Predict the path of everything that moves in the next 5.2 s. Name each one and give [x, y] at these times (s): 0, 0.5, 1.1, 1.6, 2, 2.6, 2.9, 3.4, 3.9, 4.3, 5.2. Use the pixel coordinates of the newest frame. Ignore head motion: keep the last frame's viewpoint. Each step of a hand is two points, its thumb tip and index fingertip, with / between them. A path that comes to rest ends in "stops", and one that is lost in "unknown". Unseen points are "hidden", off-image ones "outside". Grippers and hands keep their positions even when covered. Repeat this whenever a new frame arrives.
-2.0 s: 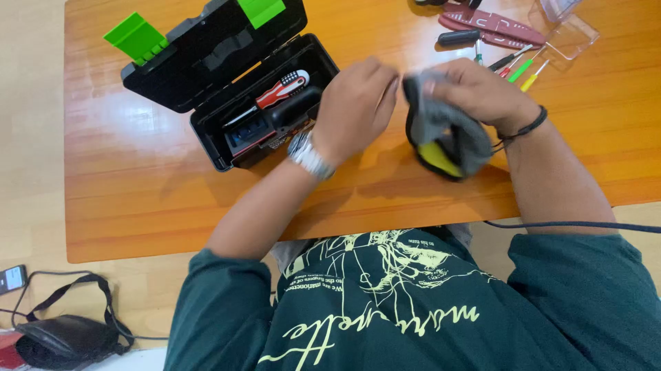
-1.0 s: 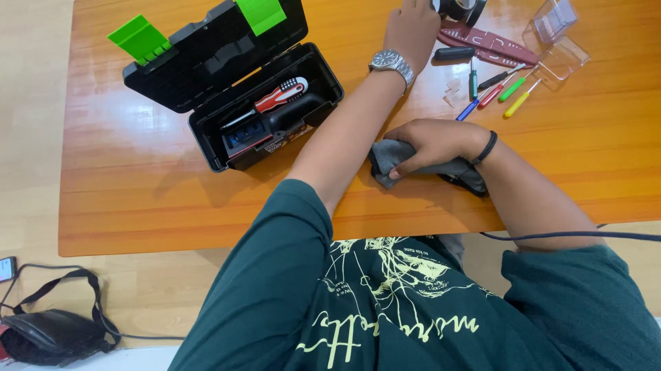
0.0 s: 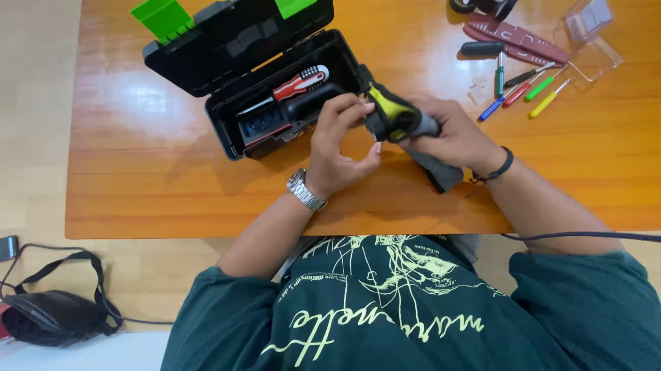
gray and yellow cloth: [415, 129] [430, 151] [426, 154] [426, 153] [425, 153] [424, 153] [424, 153] [423, 158] [425, 157] [423, 158] [422, 141]
black tape roll: [374, 122] [387, 125] [386, 121] [388, 119] [392, 122] [392, 120] [391, 121] [394, 122] [391, 120] [390, 122] [380, 116]
left hand: [381, 141]/[367, 104] [391, 137]/[403, 126] [388, 137]/[396, 119] [386, 132]/[399, 118] [394, 137]/[394, 102] [398, 138]/[392, 102] [390, 132]/[397, 108] [391, 136]/[400, 111] [396, 138]/[394, 102] [394, 136]/[395, 103] [384, 128]/[377, 92]
right hand: [395, 143]/[391, 129] [399, 134]/[405, 140] [393, 138]/[402, 144] [394, 135]/[403, 139] [391, 133]/[405, 140] [392, 130]/[402, 136] [393, 133]/[403, 136] [392, 139]/[404, 137] [392, 135]/[402, 141] [391, 136]/[403, 143] [425, 102]/[412, 141]

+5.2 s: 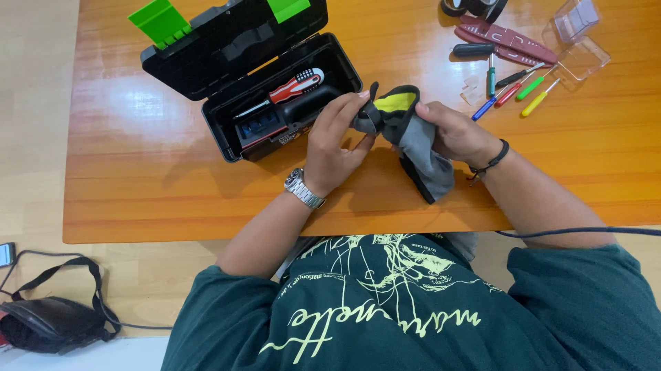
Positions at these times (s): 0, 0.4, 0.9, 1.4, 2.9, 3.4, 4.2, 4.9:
gray and yellow cloth: [413, 139] [414, 139] [416, 140] [404, 164] [400, 167] stops
black tape roll: [372, 115] [379, 119] [376, 120] [384, 121] [381, 130] stops
left hand: [376, 127]/[367, 92] [377, 128]/[375, 98] [376, 127]/[373, 95] [381, 135]/[386, 103] [382, 142]/[390, 115] [387, 143]/[378, 103] [382, 140]/[390, 114] [391, 143]/[386, 104]
right hand: [415, 101]/[403, 139] [428, 93]/[402, 117] [434, 93]/[415, 113] [384, 143]/[382, 135] [386, 137]/[379, 140] [385, 140]/[376, 135] stops

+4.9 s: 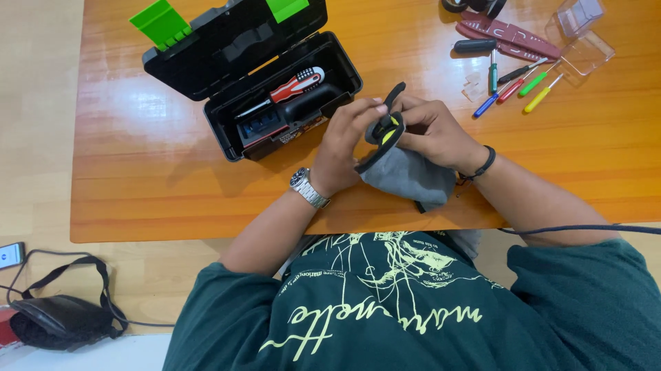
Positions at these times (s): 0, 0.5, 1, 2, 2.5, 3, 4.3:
left hand: [392, 142]/[386, 102] [386, 138]/[389, 109] [384, 137]/[385, 108] [385, 139]/[376, 96] [385, 136]/[369, 90] [389, 138]/[384, 99] [387, 139]/[377, 96]

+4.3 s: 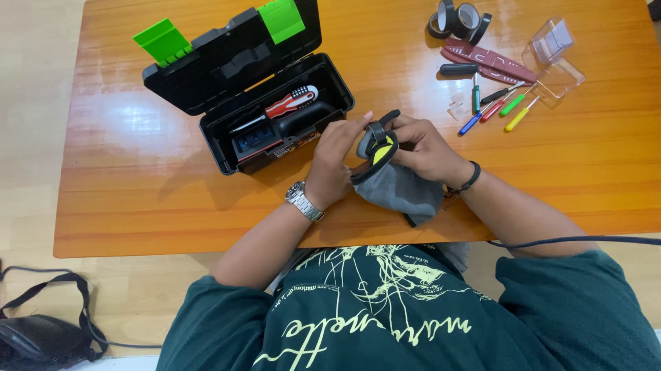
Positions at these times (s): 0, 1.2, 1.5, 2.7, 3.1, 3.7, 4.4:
left hand: [379, 153]/[369, 112] [378, 152]/[369, 112] [378, 159]/[370, 118] [379, 154]/[371, 113] [380, 151]/[379, 116] [383, 152]/[376, 112] [361, 138]/[372, 110]

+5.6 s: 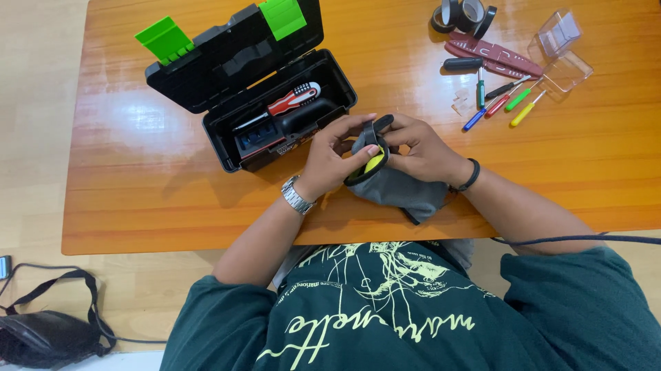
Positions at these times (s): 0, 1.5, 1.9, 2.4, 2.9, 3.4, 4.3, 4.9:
left hand: [377, 146]/[375, 112] [365, 131]/[371, 119] [374, 146]/[371, 110] [374, 150]/[371, 108] [372, 150]/[370, 111] [370, 138]/[374, 113] [360, 133]/[362, 125] [372, 139]/[367, 111]
right hand: [367, 153]/[361, 151] [371, 150]/[365, 150] [376, 143]/[366, 143] [382, 141]/[374, 132] [378, 141]/[369, 137] [377, 146]/[366, 130] [370, 152]/[384, 150] [374, 147]/[382, 150]

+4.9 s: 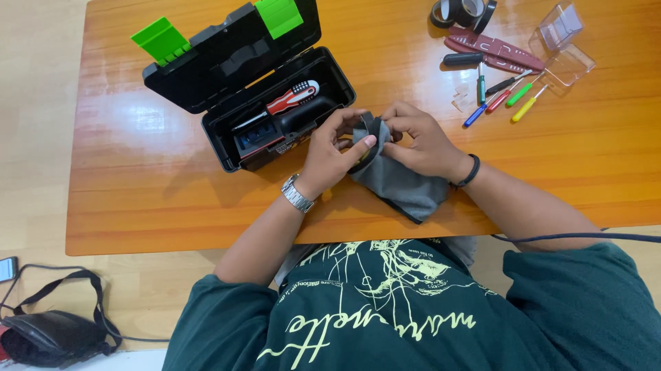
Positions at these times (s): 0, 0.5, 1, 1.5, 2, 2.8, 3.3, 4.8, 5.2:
gray and yellow cloth: [393, 173] [388, 180] [385, 178] [389, 181] [378, 184] [394, 182] [397, 172] [396, 177] [385, 185]
black tape roll: [369, 126] [359, 136] [363, 131] [365, 128] [355, 140] [370, 124] [383, 112] [373, 123] [365, 138]
left hand: [372, 136]/[367, 107] [352, 124]/[358, 142] [362, 126]/[364, 127] [370, 147]/[366, 113] [350, 124]/[357, 142] [396, 133]/[389, 108] [391, 127]/[387, 88] [374, 139]/[373, 101] [360, 124]/[370, 137]
right hand: [375, 144]/[383, 147] [371, 157]/[381, 150] [368, 157]/[385, 151] [372, 149]/[387, 147] [365, 158]/[376, 153] [373, 142]/[384, 142] [381, 128]/[379, 129] [377, 142]/[392, 144] [374, 154]/[383, 150]

